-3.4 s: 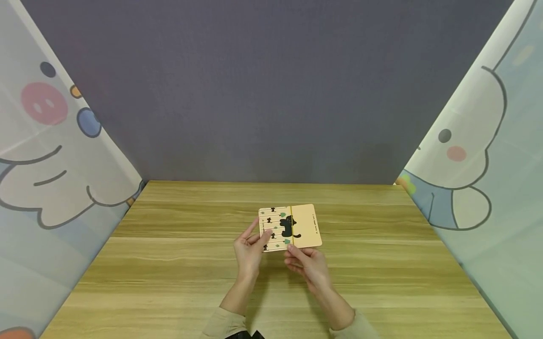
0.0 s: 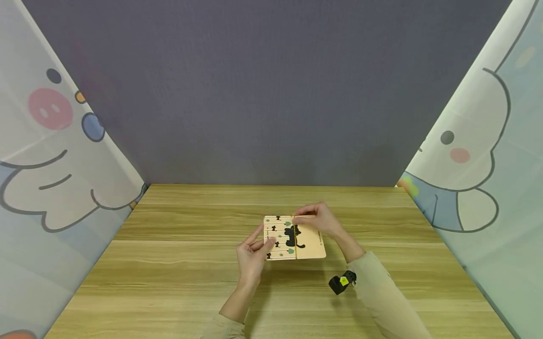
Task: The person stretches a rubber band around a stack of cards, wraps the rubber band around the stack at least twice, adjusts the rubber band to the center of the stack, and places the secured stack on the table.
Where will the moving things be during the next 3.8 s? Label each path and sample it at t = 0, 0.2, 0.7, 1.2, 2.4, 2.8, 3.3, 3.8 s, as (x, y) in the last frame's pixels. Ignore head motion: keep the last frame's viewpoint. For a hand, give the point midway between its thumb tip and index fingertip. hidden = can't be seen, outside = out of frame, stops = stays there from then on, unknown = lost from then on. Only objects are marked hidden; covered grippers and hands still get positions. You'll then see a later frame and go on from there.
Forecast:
rubber-banded stack of cream cards with black cat print: (294, 237) (296, 238) (294, 237) (291, 235) (286, 228) (285, 225) (285, 224) hidden
left hand: (268, 235) (269, 236) (266, 235) (264, 234) (261, 225) stops
right hand: (293, 222) (292, 223) (298, 217) (311, 213) (309, 226) stops

